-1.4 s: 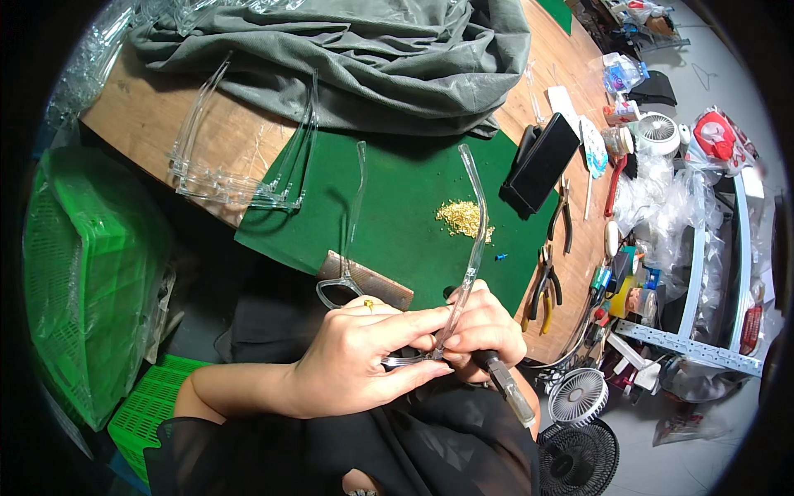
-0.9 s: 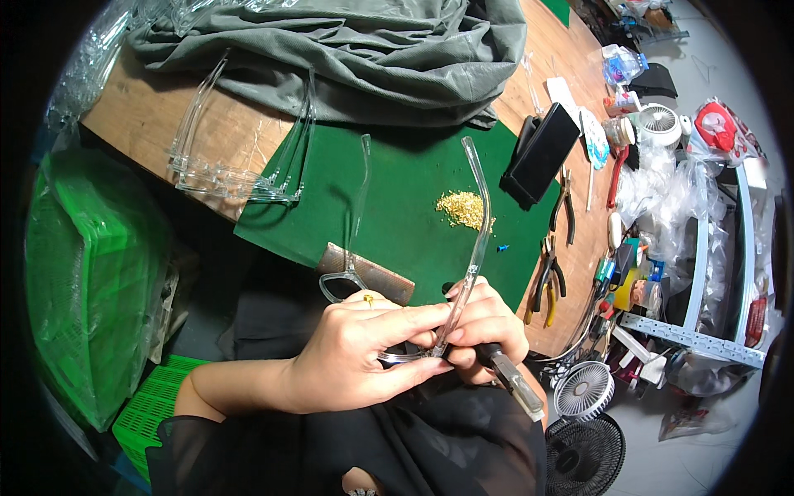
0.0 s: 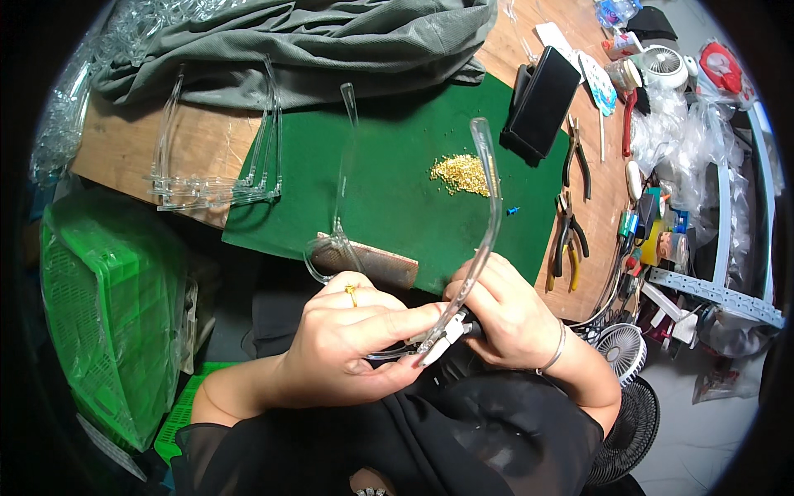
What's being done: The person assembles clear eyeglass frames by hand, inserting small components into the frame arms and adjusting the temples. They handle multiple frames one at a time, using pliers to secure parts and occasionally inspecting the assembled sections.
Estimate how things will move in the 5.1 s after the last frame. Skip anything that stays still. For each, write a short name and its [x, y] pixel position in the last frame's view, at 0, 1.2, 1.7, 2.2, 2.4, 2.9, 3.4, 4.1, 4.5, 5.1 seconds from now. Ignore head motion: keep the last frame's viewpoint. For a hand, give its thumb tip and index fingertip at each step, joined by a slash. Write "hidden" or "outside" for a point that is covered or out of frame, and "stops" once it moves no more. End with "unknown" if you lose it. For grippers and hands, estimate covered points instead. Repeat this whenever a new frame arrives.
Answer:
clear eyeglass frame: [347, 275] [360, 252] [234, 348] [190, 201] [187, 200] [226, 212] stops
clear eyeglass frame: hidden hidden hidden hidden hidden [134, 18] [298, 211] [351, 245] [372, 249] [375, 259]
black-handled pliers with white padded jaws: [459, 329] [484, 249] [479, 260] [478, 255] [477, 266] [476, 261] [462, 245] [460, 192] [505, 355] [512, 357]
left hand: [417, 346]/[435, 312] [405, 330]/[406, 252] [122, 360]/[132, 317] [280, 198]/[265, 179] [296, 166]/[275, 117] unknown
right hand: [457, 323]/[452, 296] [456, 274]/[459, 245] [454, 275]/[455, 252] [450, 273]/[454, 251] [451, 278]/[456, 256] [454, 270]/[455, 247] [468, 256]/[476, 223] [460, 205]/[470, 197] [447, 331]/[465, 318] [436, 343]/[454, 326]

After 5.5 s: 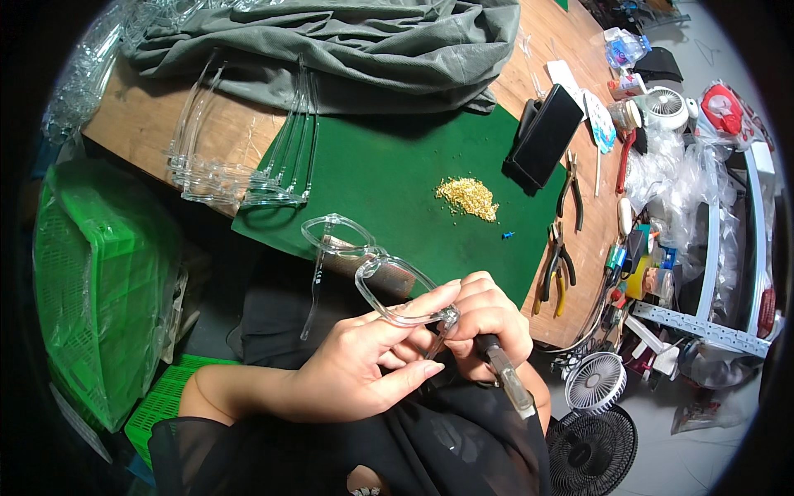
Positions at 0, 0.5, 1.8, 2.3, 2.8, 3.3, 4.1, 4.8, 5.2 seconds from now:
black-handled pliers with white padded jaws: [499, 361] [503, 368] [501, 367] [497, 371] [495, 370] [492, 379] [493, 377] [452, 349] [446, 352]
left hand: [426, 375]/[442, 283] [432, 385]/[444, 287] [428, 385]/[443, 288] [425, 384]/[439, 289] [428, 383]/[440, 288] [426, 385]/[441, 291] [424, 387]/[441, 294] [414, 381]/[436, 301] [413, 386]/[441, 311]
right hand: [433, 336]/[452, 329] [432, 351]/[451, 336] [429, 351]/[451, 335] [427, 346]/[450, 335] [425, 348]/[448, 336] [424, 348]/[447, 337] [419, 354]/[444, 338] [441, 362]/[441, 334] [449, 359]/[445, 329]

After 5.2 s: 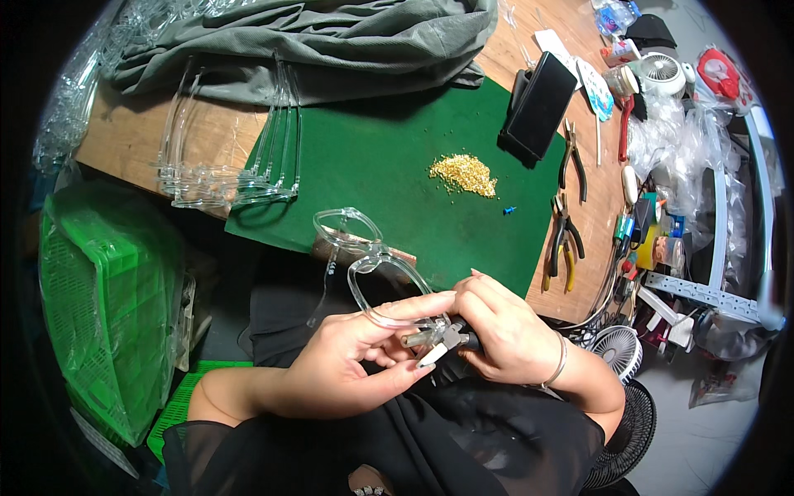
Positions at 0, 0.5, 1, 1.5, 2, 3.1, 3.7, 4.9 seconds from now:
clear eyeglass frame: [375, 253] [397, 254] [384, 247] [348, 230] [318, 228] [366, 261] [366, 259] [373, 256]
black-handled pliers with white padded jaws: [452, 337] [456, 352] [452, 337] [462, 277] [461, 193] [510, 355] [509, 354] [452, 334]
left hand: [417, 375]/[440, 295] [439, 390]/[461, 331] [427, 368]/[452, 300] [407, 347]/[416, 294] [391, 354]/[394, 277] [433, 377]/[438, 274] [431, 381]/[440, 282] [417, 369]/[437, 302]
right hand: [455, 344]/[448, 313] [446, 334]/[452, 315] [450, 329]/[450, 297] [466, 283]/[468, 263] [455, 210]/[467, 202] [425, 343]/[444, 326] [427, 346]/[443, 331] [455, 332]/[445, 299]

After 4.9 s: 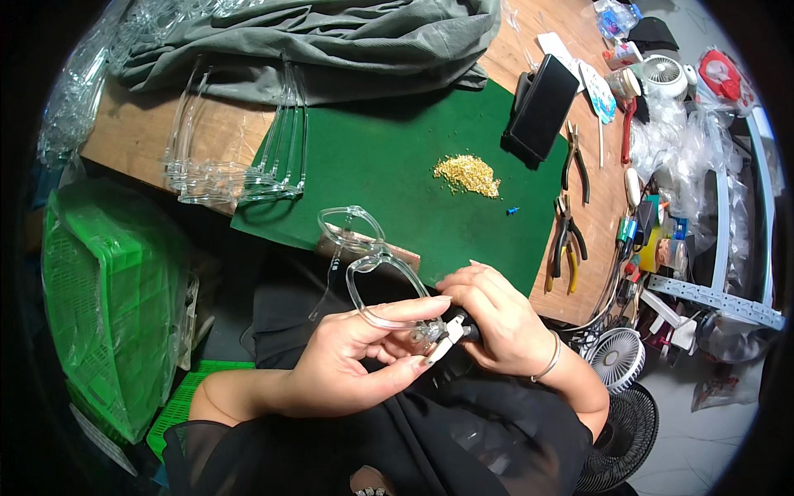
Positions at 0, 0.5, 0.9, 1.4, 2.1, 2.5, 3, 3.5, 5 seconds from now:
clear eyeglass frame: [377, 252] [401, 248] [398, 250] [366, 240] [365, 207] [362, 210] [397, 189] [423, 178] [435, 194]
black-handled pliers with white padded jaws: [455, 331] [457, 346] [456, 346] [462, 304] [462, 250] [467, 223] [455, 197] [487, 205] [520, 333]
left hand: [420, 365]/[440, 298] [430, 367]/[458, 320] [434, 371]/[457, 325] [424, 361]/[432, 280] [397, 362]/[413, 333] [389, 362]/[398, 331] [389, 297]/[331, 165] [441, 306]/[385, 176] [443, 318]/[390, 194]
right hand: [458, 329]/[448, 296] [447, 333]/[454, 311] [448, 324]/[454, 311] [462, 308]/[460, 270] [462, 261]/[463, 229] [468, 239]/[473, 208] [453, 210]/[461, 199] [472, 216]/[480, 202] [446, 312]/[464, 301]

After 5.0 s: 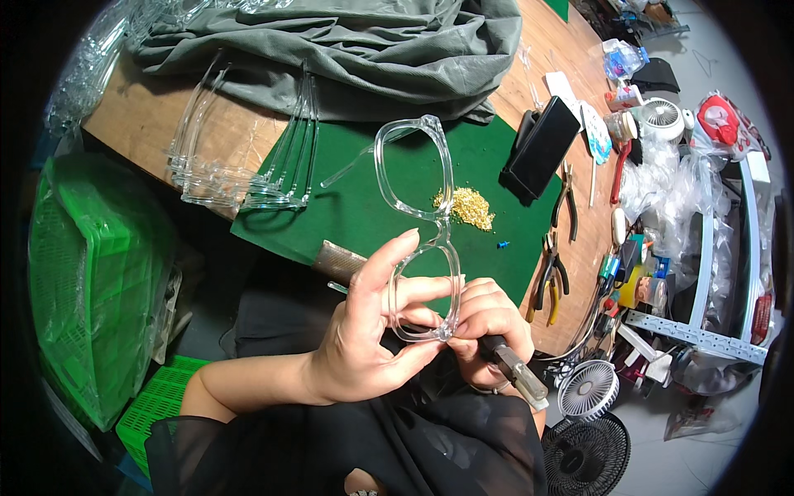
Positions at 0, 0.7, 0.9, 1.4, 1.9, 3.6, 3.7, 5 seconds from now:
clear eyeglass frame: [440, 228] [444, 227] [436, 220] [439, 228] [450, 241] [434, 238] [434, 239] [450, 294]
black-handled pliers with white padded jaws: [507, 361] [523, 349] [460, 250] [493, 301] [490, 305] [490, 329] [479, 333] [442, 361]
left hand: [435, 343]/[401, 225] [441, 345]/[406, 225] [434, 341]/[397, 219] [436, 340]/[408, 225] [434, 337]/[427, 242] [426, 351]/[400, 230] [422, 354]/[401, 236] [414, 377]/[419, 289]
right hand: [440, 338]/[457, 329] [459, 323]/[467, 320] [461, 261]/[466, 249] [452, 325]/[436, 311] [451, 327]/[439, 316] [456, 341]/[458, 306] [458, 341]/[459, 304] [456, 355]/[445, 327]

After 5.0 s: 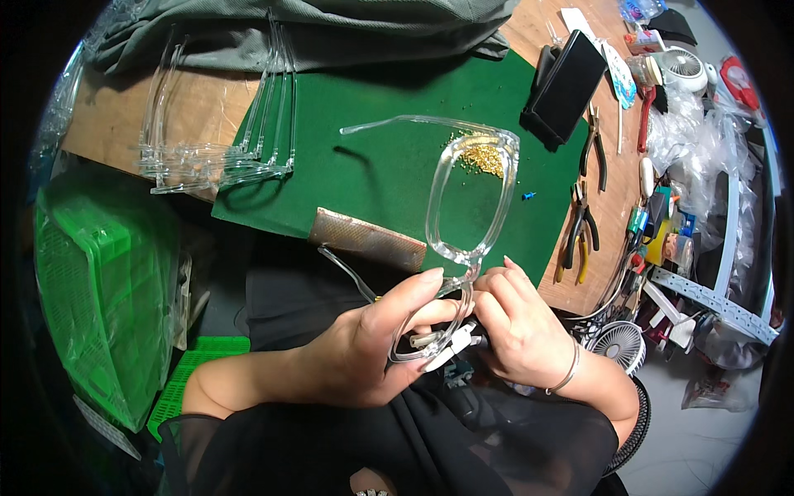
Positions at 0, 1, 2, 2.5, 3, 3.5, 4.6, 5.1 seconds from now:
clear eyeglass frame: [471, 267] [482, 298] [385, 209] [452, 188] [489, 232] [473, 213] [491, 231] [498, 236]
black-handled pliers with white padded jaws: [464, 339] [457, 343] [476, 178] [549, 279] [545, 365] [538, 369] stops
left hand: [432, 362]/[432, 268] [441, 370]/[450, 323] [386, 338]/[308, 201] [453, 328]/[396, 187] [458, 345]/[438, 254] [453, 346]/[421, 227] [453, 358]/[439, 243] [450, 358]/[448, 245]
right hand: [480, 330]/[467, 300] [459, 320]/[459, 306] [471, 194]/[479, 183] [485, 277]/[495, 271] [467, 346]/[483, 332] [460, 338]/[480, 330] [456, 361]/[474, 349] [455, 361]/[477, 345]

